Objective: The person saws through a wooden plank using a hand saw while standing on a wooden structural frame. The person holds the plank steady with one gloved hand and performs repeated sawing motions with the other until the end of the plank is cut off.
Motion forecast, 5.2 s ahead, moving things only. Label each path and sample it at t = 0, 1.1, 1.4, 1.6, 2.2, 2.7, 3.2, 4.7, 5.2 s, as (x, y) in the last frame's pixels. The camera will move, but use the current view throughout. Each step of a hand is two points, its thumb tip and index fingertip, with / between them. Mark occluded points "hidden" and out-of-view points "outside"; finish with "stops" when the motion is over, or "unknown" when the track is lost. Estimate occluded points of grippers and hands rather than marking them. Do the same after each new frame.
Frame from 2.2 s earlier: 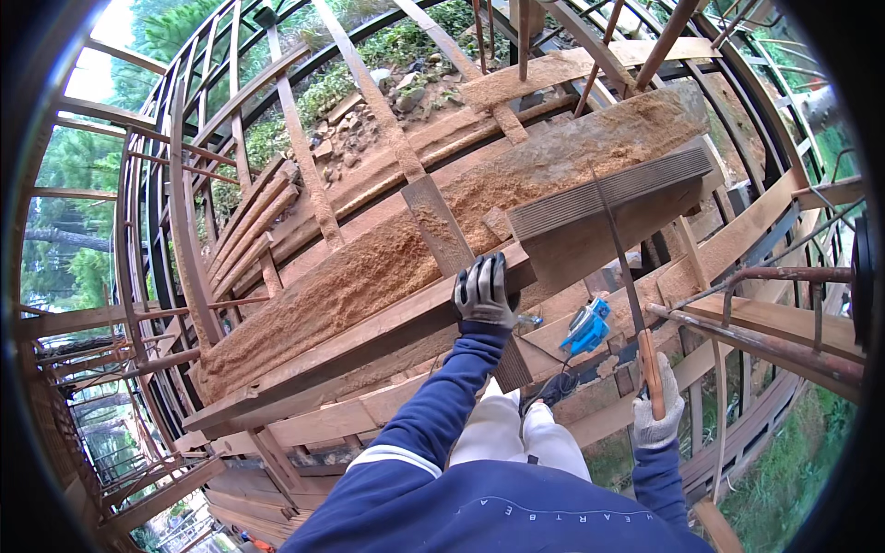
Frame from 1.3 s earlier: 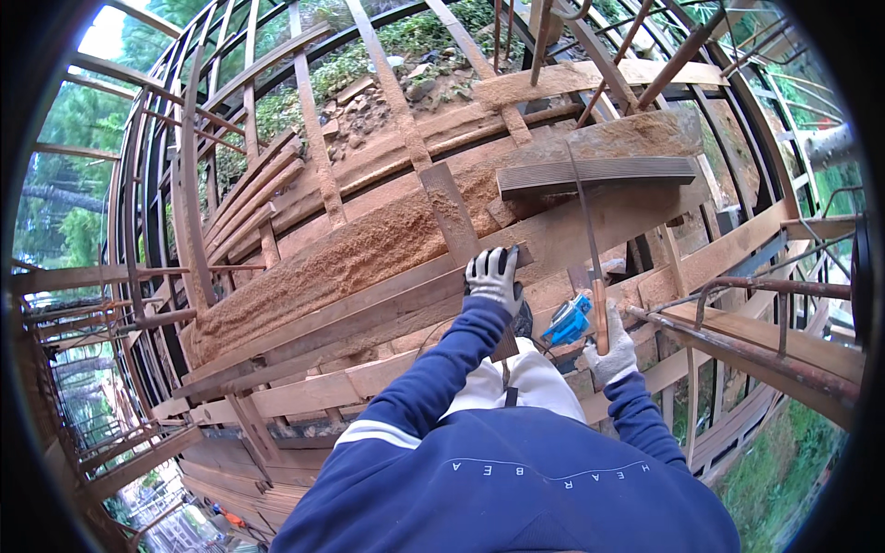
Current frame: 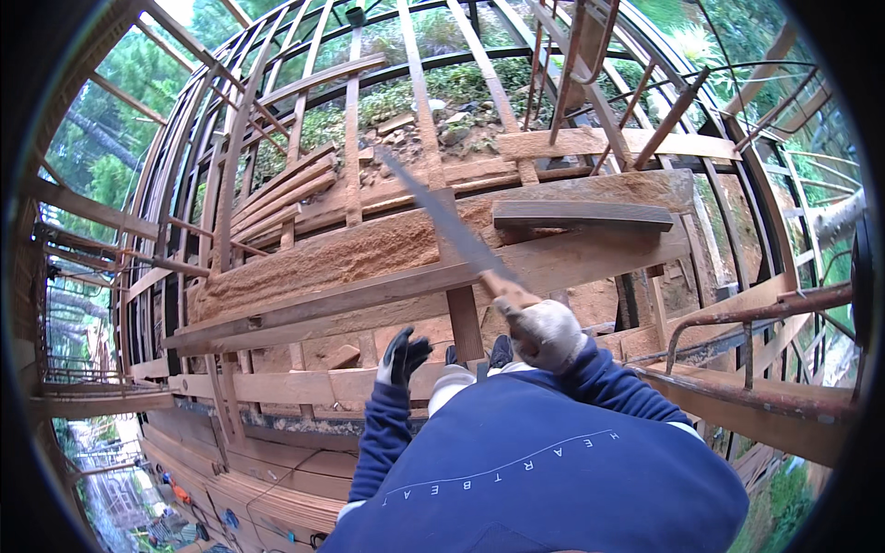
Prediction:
hand saw: (456, 232) outside (340, 549) (344, 543) (349, 474) (336, 453) (386, 514) (230, 450) (261, 451)
short grooved plank piece: (582, 216) (569, 217) (567, 206) (556, 199) stops
medium-length grooved plank: (332, 301) (332, 301) (332, 301) (332, 301) (295, 314) (255, 329) (246, 331) (277, 328) (252, 325)
left hand: (400, 340)/(411, 330) (399, 533)/(399, 538) (402, 529)/(402, 537) (398, 526)/(397, 536) (390, 477)/(390, 490) (368, 462)/(370, 471) (417, 504)/(421, 509) (255, 460)/(258, 466) (289, 465)/(293, 474)
right hand: (519, 329)/(500, 298) (590, 222)/(581, 198) (584, 207)/(576, 190) (574, 204)/(559, 182) (480, 274)/(468, 239) (405, 300)/(386, 266) (297, 329)/(274, 308) (301, 329)/(303, 314) (291, 333)/(276, 292)

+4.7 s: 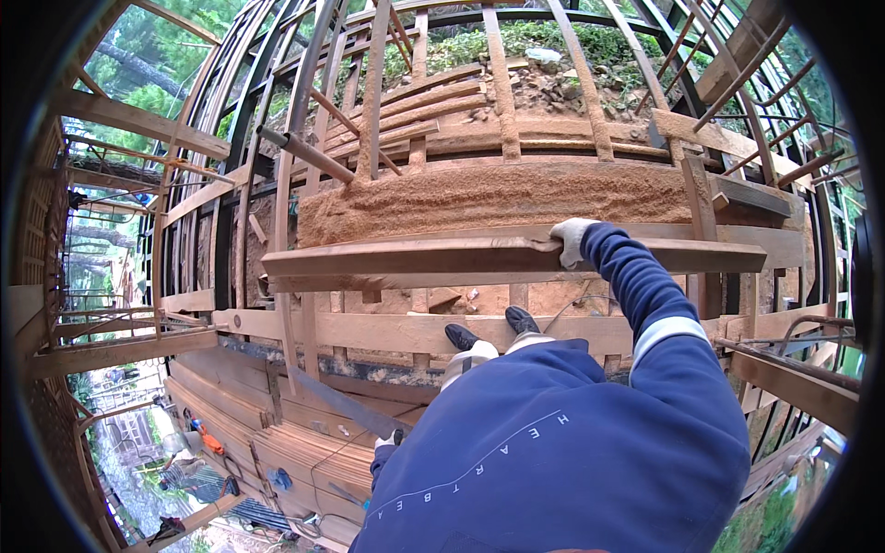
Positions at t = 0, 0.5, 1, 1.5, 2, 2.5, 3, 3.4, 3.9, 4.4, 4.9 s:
hand saw: (357, 413) (396, 412) (471, 458) (426, 427) (402, 429) (366, 409) (348, 435) (292, 402) (287, 410) (268, 398) (263, 327)
medium-length grooved plank: (519, 257) (501, 236) (470, 221) (467, 212) (527, 247) (506, 234) (478, 254) (440, 316) (442, 303) (427, 286) (442, 244)
left hand: (399, 427)/(396, 432) (443, 429)/(439, 439) (509, 449)/(508, 456) (470, 431)/(471, 440) (432, 436)/(426, 445) (401, 422)/(400, 431) (384, 433)/(386, 438) (305, 395)/(312, 398) (310, 352)/(316, 355) (308, 325)/(313, 326) (297, 260)/(304, 261)
right hand: (568, 263)/(557, 245) (548, 266)/(540, 210) (528, 253)/(512, 214) (528, 253)/(505, 202) (556, 261)/(548, 238) (555, 259)/(549, 232) (443, 268)/(443, 250) (390, 336)/(394, 317) (393, 337)/(383, 319) (425, 297)/(409, 279) (460, 253)/(444, 226)

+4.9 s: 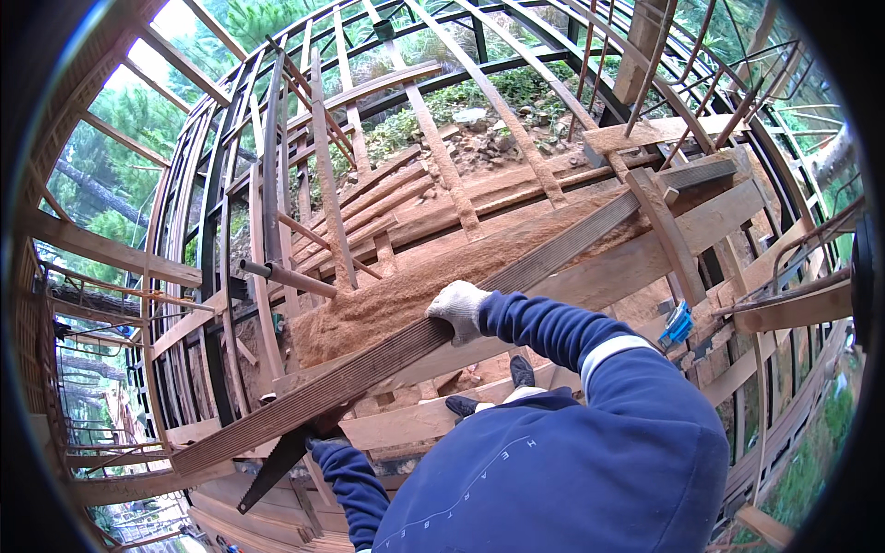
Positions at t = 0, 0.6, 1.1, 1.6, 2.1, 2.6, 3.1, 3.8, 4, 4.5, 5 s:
hand saw: (288, 453) (331, 466) (422, 543) (345, 425) (404, 365) (426, 422) (460, 453) (477, 455) (487, 470) (443, 500) (486, 525)
medium-length grooved plank: (431, 332) (461, 279) (475, 281) (484, 271) stops
short wooden support board: (669, 235) (669, 235) (669, 235) (669, 235) (669, 235) (685, 227) (688, 219) (669, 219) (673, 220) hidden hidden
left hand: (303, 384)/(309, 383) (354, 450)/(359, 453) (457, 527)/(458, 535) (368, 448)/(364, 448) (408, 408)/(403, 406) (454, 454)/(446, 456) (492, 478)/(482, 482) (510, 477)/(504, 479) (520, 487)/(516, 489) (480, 506)/(479, 510) (514, 516)/(519, 519)
right hand: (456, 340)/(434, 319) (488, 295)/(471, 274) (490, 287)/(478, 258) (522, 371)/(521, 362) (619, 357)/(645, 351) (636, 269)/(671, 267) (665, 271)/(681, 257) (690, 254)/(696, 236) (642, 269)/(640, 244) (472, 354)/(453, 334) (418, 376)/(403, 344)

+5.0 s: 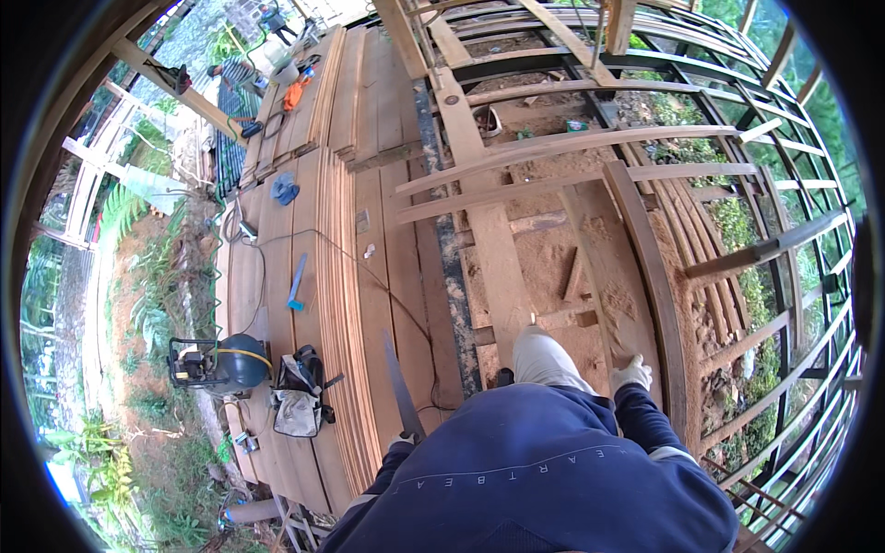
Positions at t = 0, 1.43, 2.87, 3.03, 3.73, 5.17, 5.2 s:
hand saw: (404, 398) (514, 98) (662, 239) (661, 228) (660, 239) (654, 230) (660, 228)
left hand: (417, 430)/(409, 431) (511, 125)/(511, 128) (505, 152)/(501, 159) (438, 170)/(427, 177) (462, 187)/(457, 191) (500, 197)/(497, 182) (500, 197)/(496, 183)
right hand: (615, 372)/(642, 356) (524, 133)/(537, 116) (608, 239)/(627, 233) (611, 239)/(627, 233) (588, 243)/(614, 239) (591, 246)/(618, 229) (590, 246)/(617, 231)

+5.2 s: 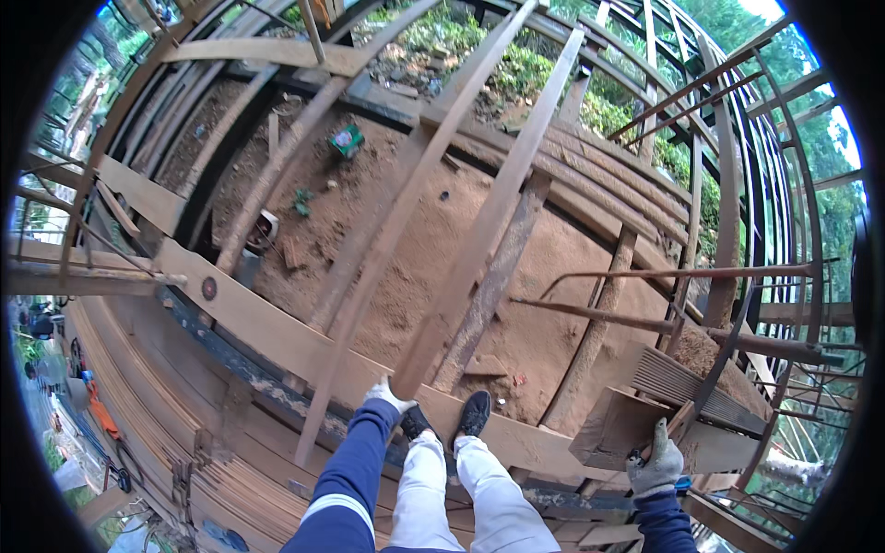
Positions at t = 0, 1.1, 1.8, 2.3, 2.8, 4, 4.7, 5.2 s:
hand saw: (715, 371) (761, 417) (756, 447) (719, 345) (710, 361) (720, 369) stops
long grooved plank: (491, 214) (645, 278) (646, 248) (660, 244) (602, 282) (602, 424) (563, 515) (526, 545)
left hand: (415, 405)/(381, 376) (409, 458)/(424, 466) (415, 446)/(424, 443) (461, 458)/(463, 449) (486, 458)/(483, 446) outside outside outside
right hand: (646, 461)/(670, 423) (693, 513)/(708, 502) (739, 446)/(751, 434) (699, 287)/(695, 284) (666, 321)/(665, 313) (488, 369)/(477, 363) (459, 470)/(453, 466) (579, 492)/(537, 470)

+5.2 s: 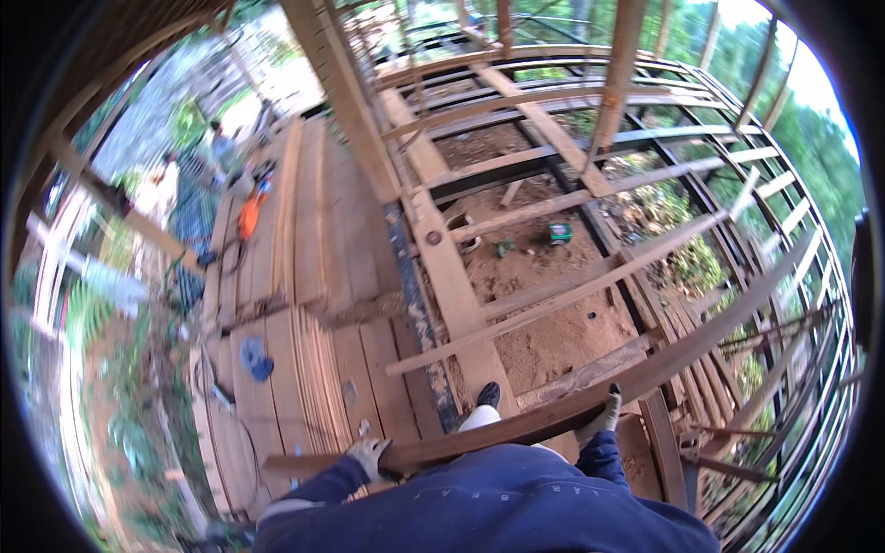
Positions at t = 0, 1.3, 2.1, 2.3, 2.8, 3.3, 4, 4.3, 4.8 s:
long grooved plank: (581, 405) (626, 490) (596, 533) (606, 525) (629, 491) (627, 469) (628, 458) (631, 467) (636, 501)
left hand: (397, 480)/(387, 439) (436, 337)/(451, 323) (475, 319)/(485, 315) (479, 335)/(505, 319) (563, 368)/(594, 348) (576, 368)/(607, 347) (570, 348)/(599, 329) (573, 349)/(600, 327) (672, 413)/(671, 404)
right hand: (613, 391)/(598, 384) (591, 456)/(595, 447) (593, 499)/(593, 490) (604, 505)/(604, 501) (633, 508)/(625, 503) (490, 552)/(483, 552) (505, 538)/(504, 537) (462, 535)/(456, 527) outside

